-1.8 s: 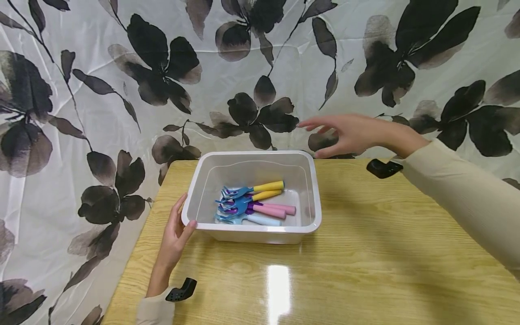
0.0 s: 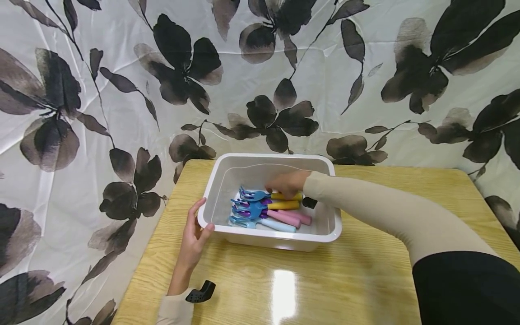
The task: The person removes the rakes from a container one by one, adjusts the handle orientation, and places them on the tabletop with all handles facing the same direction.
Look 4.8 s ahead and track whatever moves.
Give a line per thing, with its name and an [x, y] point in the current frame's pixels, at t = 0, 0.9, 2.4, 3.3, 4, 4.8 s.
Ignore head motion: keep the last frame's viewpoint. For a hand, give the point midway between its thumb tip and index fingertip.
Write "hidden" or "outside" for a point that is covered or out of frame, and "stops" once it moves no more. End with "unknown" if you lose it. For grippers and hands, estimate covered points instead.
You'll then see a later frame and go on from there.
blue rake with yellow handle: [272, 196] [267, 195] [375, 143] [430, 191] [425, 194] [423, 193]
right hand: [283, 196] [278, 199] [385, 148] [439, 197] [435, 200] [432, 198]

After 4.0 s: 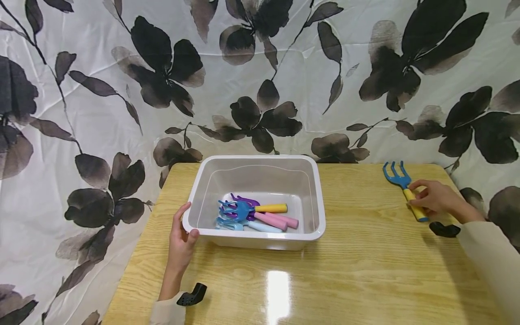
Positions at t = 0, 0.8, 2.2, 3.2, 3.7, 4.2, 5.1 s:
right hand: [417, 197] [414, 195] [330, 148] [256, 193] [259, 207] [263, 210] [264, 207]

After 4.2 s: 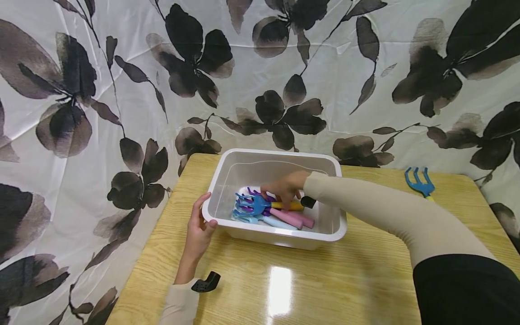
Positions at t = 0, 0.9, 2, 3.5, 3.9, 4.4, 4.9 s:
blue rake with yellow handle: [273, 205] [271, 201] [310, 142] [407, 179] [405, 190] [405, 194] [405, 195]
right hand: [281, 207] [282, 203] [325, 148] [414, 186] [413, 195] [414, 199] [414, 200]

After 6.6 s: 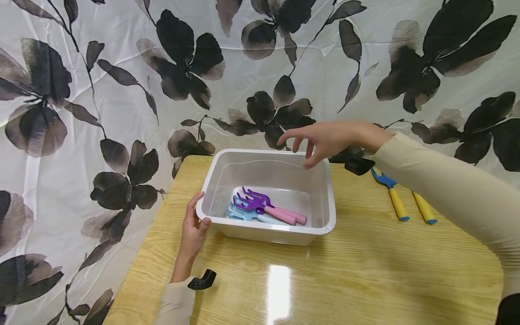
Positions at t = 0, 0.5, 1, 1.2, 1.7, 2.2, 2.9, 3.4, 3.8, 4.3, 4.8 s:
purple rake with pink handle: [266, 209] [266, 209] [266, 209] [266, 209] [266, 208] [262, 202] [260, 197] [262, 179] [289, 145] [346, 128] [369, 152]
right hand: [297, 157] [266, 187] [268, 206] [272, 211] [274, 212] [272, 205] [271, 198] [274, 182] [302, 150] [356, 134] [377, 157]

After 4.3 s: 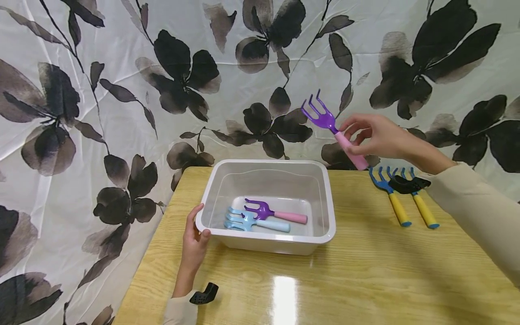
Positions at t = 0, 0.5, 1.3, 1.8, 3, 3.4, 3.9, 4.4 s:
purple rake with pink handle: [339, 136] [364, 159] [366, 185] [365, 190] stops
right hand: [350, 142] [374, 164] [375, 189] [372, 194] [374, 199] [373, 182] [329, 156] [284, 164]

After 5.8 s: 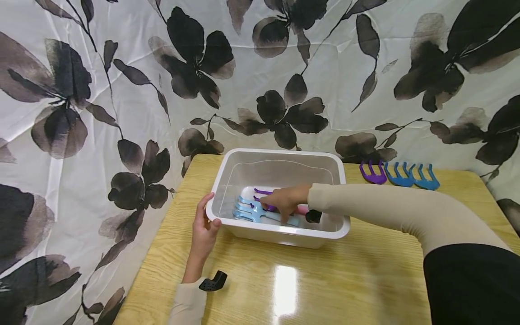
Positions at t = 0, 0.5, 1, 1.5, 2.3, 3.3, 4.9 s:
light blue rake: [267, 214] [268, 211] [268, 207] [274, 189] [318, 152] [447, 185] [466, 265]
right hand: [281, 219] [282, 215] [282, 209] [289, 192] [337, 161] [464, 196] [472, 277]

